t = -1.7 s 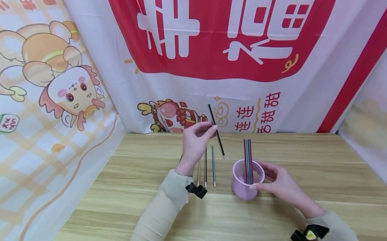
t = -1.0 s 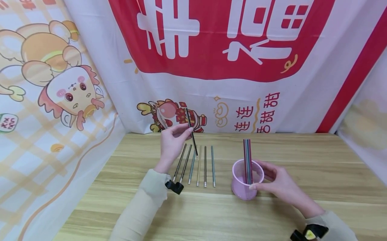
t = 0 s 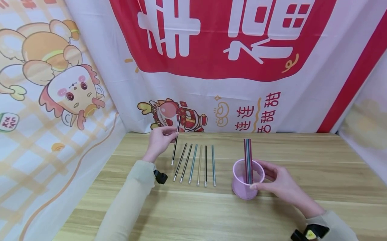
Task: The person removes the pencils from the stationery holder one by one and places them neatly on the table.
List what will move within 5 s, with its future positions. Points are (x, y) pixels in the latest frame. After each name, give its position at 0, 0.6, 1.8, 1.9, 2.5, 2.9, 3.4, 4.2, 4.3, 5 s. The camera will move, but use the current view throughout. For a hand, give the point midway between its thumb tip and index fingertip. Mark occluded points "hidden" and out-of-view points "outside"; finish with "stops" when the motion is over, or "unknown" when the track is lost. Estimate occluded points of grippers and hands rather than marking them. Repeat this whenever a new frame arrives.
black striped pencil: (176, 140) (173, 157) (174, 161) stops
left hand: (175, 131) (174, 148) (174, 152) (174, 152) (181, 135) (200, 140) (219, 146) (239, 154) (240, 155) (243, 157)

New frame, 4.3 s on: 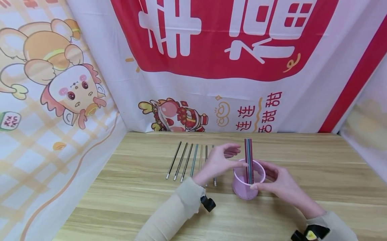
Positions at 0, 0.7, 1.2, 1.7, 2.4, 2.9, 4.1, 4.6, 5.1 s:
red striped pencil: (247, 162) (247, 162) (247, 162) (247, 161) (242, 154) (237, 147) (202, 133) (190, 135) (176, 140)
left hand: (241, 155) (244, 157) (244, 158) (244, 157) (239, 147) (233, 140) (198, 125) (186, 127) (175, 130)

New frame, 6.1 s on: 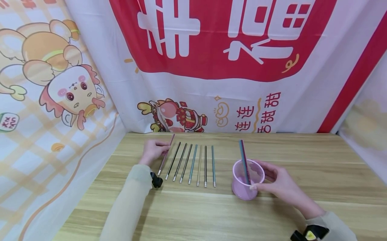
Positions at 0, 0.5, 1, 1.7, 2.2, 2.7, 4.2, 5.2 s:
left hand: (167, 146) (167, 151) (167, 152) (167, 147) (176, 133) (205, 140) (241, 160) (241, 157)

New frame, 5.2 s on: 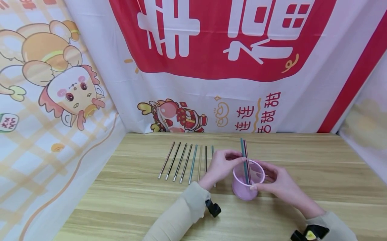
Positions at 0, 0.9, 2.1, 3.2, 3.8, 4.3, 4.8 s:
teal striped pencil: (244, 161) (238, 149) (205, 137) (174, 142) (165, 141) (160, 142) (158, 150)
left hand: (242, 157) (233, 141) (200, 130) (172, 133) (163, 134) (159, 135) (157, 144)

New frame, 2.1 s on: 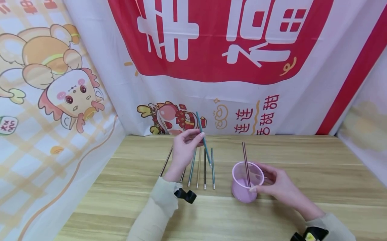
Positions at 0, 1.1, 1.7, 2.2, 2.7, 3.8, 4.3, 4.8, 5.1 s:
teal striped pencil: (204, 139) (173, 144) (164, 143) (159, 145) (157, 152) (160, 161) stops
left hand: (200, 132) (171, 135) (162, 136) (158, 138) (157, 146) (160, 153) (161, 154) (160, 151) (165, 140)

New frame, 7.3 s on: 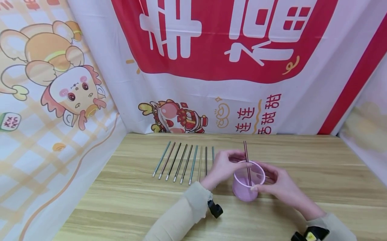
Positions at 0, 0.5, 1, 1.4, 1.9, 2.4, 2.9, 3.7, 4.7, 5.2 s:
red striped pencil: (248, 163) (248, 162) (246, 155) (244, 149) (233, 139) (216, 135) (206, 136) (190, 141) (169, 147) (158, 141)
left hand: (245, 159) (245, 158) (243, 149) (240, 142) (229, 132) (211, 128) (201, 130) (187, 134) (167, 137) (157, 131)

